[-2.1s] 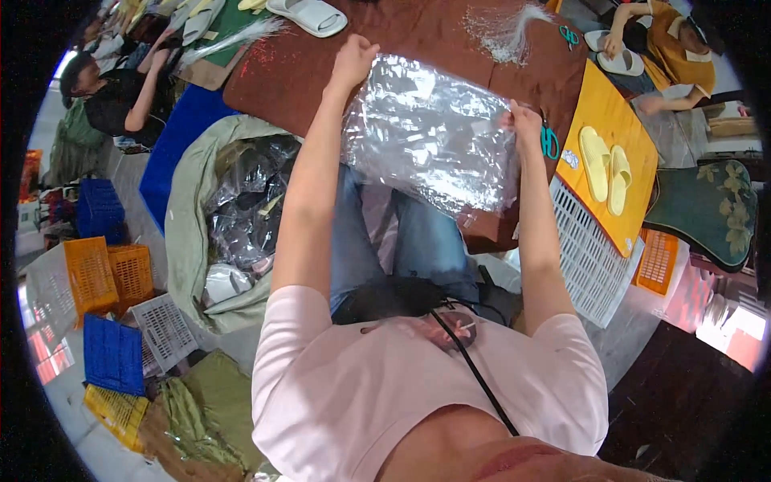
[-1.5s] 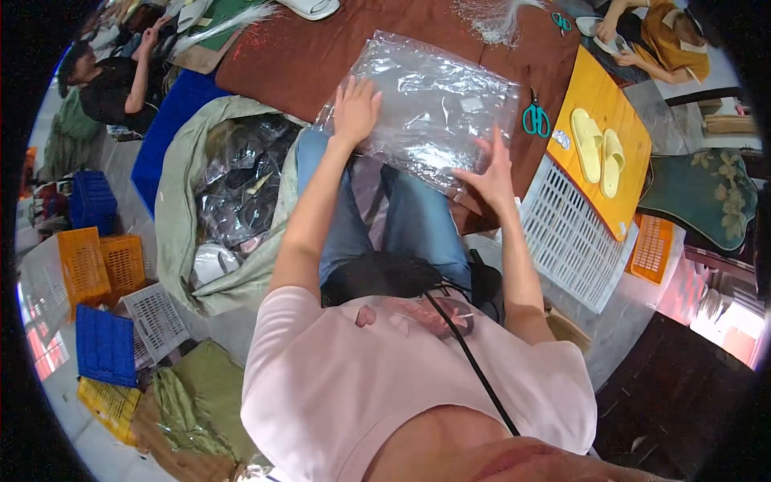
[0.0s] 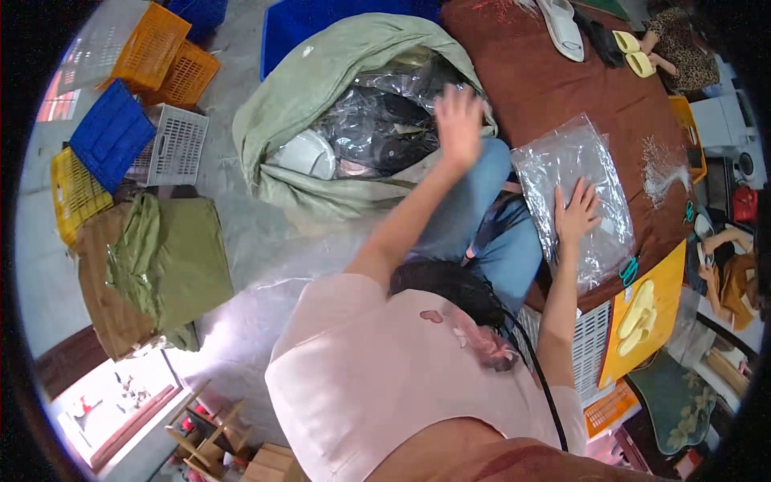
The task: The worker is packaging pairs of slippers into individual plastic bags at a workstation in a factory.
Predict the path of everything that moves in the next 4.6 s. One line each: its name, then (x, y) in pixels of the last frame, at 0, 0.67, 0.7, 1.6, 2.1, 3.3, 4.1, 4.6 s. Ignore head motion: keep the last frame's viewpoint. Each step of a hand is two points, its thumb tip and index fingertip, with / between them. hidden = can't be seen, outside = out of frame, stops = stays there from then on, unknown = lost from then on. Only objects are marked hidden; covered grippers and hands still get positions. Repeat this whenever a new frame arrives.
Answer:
pair of white slippers: hidden (382, 126) (389, 128) (580, 209) (606, 223) (627, 237) (659, 312) (718, 272)
clear plastic bag: hidden (385, 133) (391, 138) (568, 213) (598, 226) (568, 193) (567, 198) (563, 191)
left hand: (473, 122)/(480, 100) (380, 176)/(385, 170) (380, 187)/(384, 181) (521, 209)/(515, 208) (558, 260)/(572, 240) (577, 132)/(560, 130) (539, 146)/(531, 152) (541, 161)/(534, 157)
right hand: (557, 191)/(584, 179) (491, 139)/(475, 142) (488, 130)/(464, 139) (623, 218)/(619, 202) (620, 301)/(606, 299) (585, 198)/(596, 202) (663, 293)/(670, 300) (604, 156)/(606, 153)

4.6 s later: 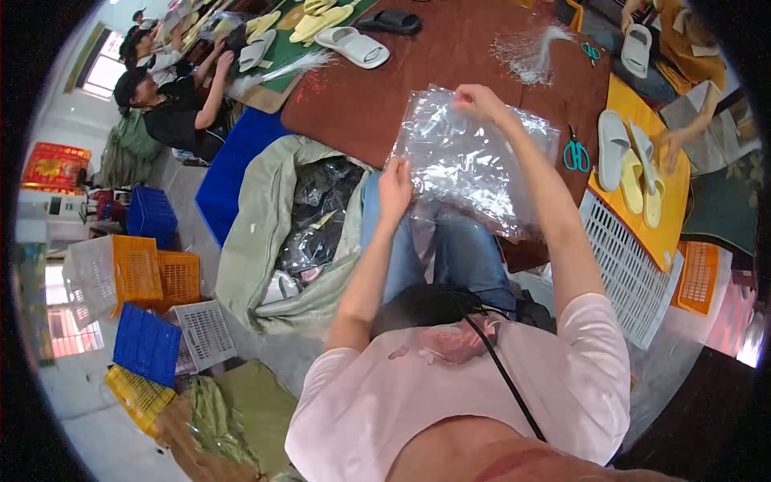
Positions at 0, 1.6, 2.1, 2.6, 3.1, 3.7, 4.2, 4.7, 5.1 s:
clear plastic bag: (467, 159) (501, 142) (501, 142) (501, 142) (501, 142) (501, 142) (501, 142) (501, 142) hidden
pair of black slippers: hidden (291, 236) (291, 236) (299, 233) (344, 171) (440, 156) (429, 158) (451, 160) (591, 155)
clear plastic bag: hidden hidden hidden (304, 236) (352, 179) (448, 162) (442, 169) (435, 158) (451, 159)
left hand: (408, 162)/(405, 164) (448, 174)/(432, 147) (340, 218)/(329, 208) (276, 235)/(277, 240) (358, 204)/(359, 199) (378, 153)/(369, 162) (366, 163)/(368, 173) (362, 166)/(365, 172) (368, 163)/(370, 172)
right hand: (452, 105)/(454, 101) (422, 134)/(420, 110) (436, 117)/(443, 92) (405, 182)/(405, 173) (439, 137)/(420, 138) (518, 171)/(518, 164) (455, 165)/(458, 149) (450, 161)/(448, 153) (606, 157)/(606, 144)

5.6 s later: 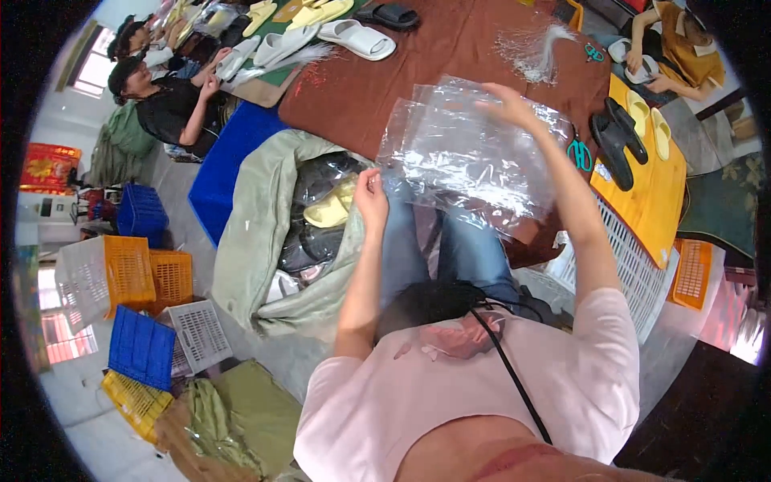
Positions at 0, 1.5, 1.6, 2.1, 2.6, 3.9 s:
clear plastic bag: (458, 159) (478, 151) (479, 150) (489, 163) stops
left hand: (379, 174)/(379, 171) (409, 144)/(386, 137) (416, 144)/(393, 136) (433, 137)/(408, 129) (453, 160)/(440, 135) (431, 195)/(441, 167)
right hand: (481, 104)/(485, 85) (466, 97)/(479, 89) (460, 98)/(473, 91) (481, 106)/(497, 104) (475, 151)/(486, 129) (483, 221)/(492, 188)

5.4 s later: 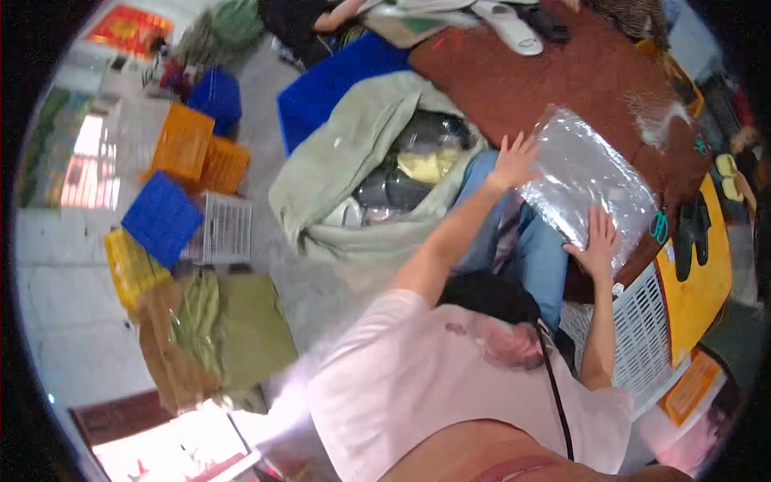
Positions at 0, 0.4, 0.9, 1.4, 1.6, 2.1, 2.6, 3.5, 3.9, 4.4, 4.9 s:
pair of black slippers: hidden (432, 142) (425, 142) (436, 198) (460, 201) (474, 201) (526, 180) (706, 290) stops
clear plastic bag: hidden hidden (424, 146) (435, 198) (464, 199) (477, 199) (485, 207) (586, 209) (591, 204) (598, 205) (589, 196)
left hand: (547, 178)/(546, 151) (438, 141)/(440, 164) (425, 154)/(432, 158) (376, 202)/(393, 184) (407, 179)/(418, 178) (418, 187)/(427, 184) (413, 187)/(425, 183) (514, 134)/(527, 141) (570, 126)/(566, 130) (568, 140)/(560, 115) (529, 161)/(515, 171)

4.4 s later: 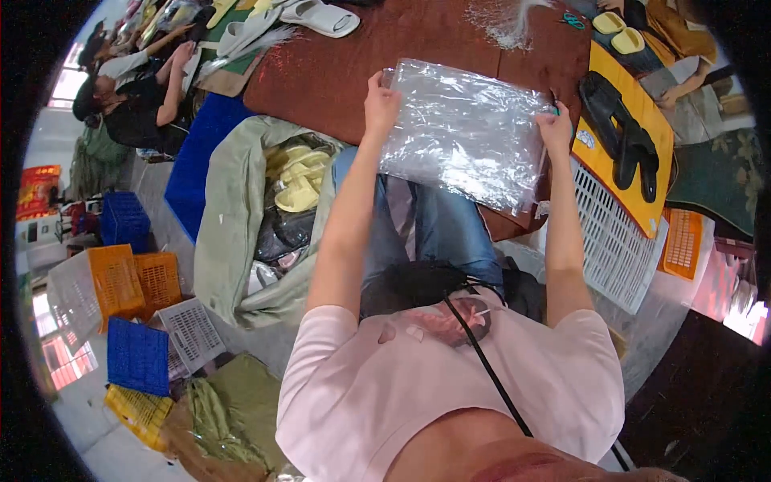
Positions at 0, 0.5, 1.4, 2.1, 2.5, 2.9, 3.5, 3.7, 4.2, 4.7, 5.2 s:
clear plastic bag: (465, 135) (448, 135) stops
left hand: (401, 94)/(381, 76) (370, 141)/(365, 157) (389, 114)/(386, 136) (418, 118)/(412, 96) (427, 131)/(419, 105) (421, 137)/(412, 107) (389, 127)/(357, 108) (386, 108)/(353, 111) (417, 111)/(396, 97) (301, 191)/(290, 187) (253, 194)/(251, 195)
right hand: (536, 114)/(558, 101) (476, 115)/(474, 105) (475, 127)/(473, 105) (452, 175)/(456, 146) (483, 197)/(480, 191) (387, 116)/(388, 97) (412, 121)/(424, 86) (497, 132)/(535, 127) (510, 140)/(530, 135) (529, 155)/(548, 147) (512, 147)/(526, 129)

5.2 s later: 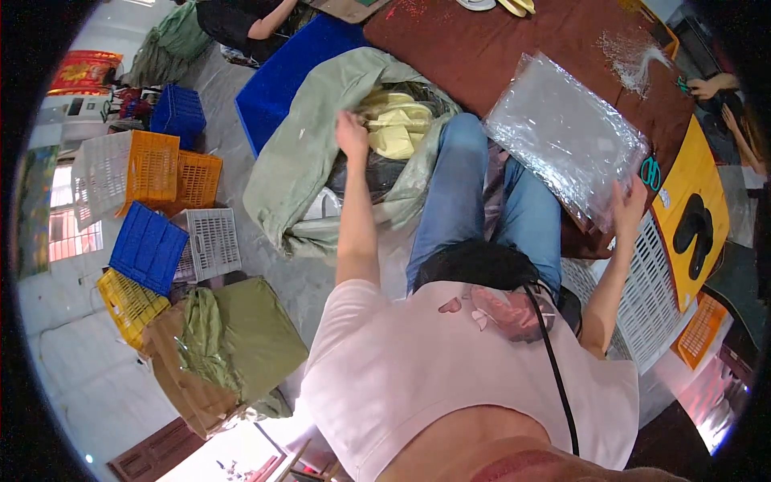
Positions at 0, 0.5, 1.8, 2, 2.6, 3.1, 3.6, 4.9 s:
pair of black slippers: (367, 175) (417, 123) (552, 137) (555, 137) (542, 156) (609, 182) (702, 232) (691, 232)
clear plastic bag: (365, 163) (400, 104) (549, 152) (550, 154) (541, 168) (530, 138) (552, 139) (563, 136)
left hand: (347, 118)/(344, 118) (302, 57)/(308, 62) (519, 173)/(529, 166) (555, 167)/(559, 162) (507, 95)/(494, 83) (457, 94)/(462, 106) (474, 109)/(480, 118) (501, 109)/(493, 110)
right hand: (613, 178)/(628, 168) (487, 138)/(457, 147) (527, 224)/(520, 218) (529, 189)/(543, 159) (538, 174)/(536, 159) (609, 189)/(615, 185) (697, 207)/(704, 197) (567, 124)/(588, 111)

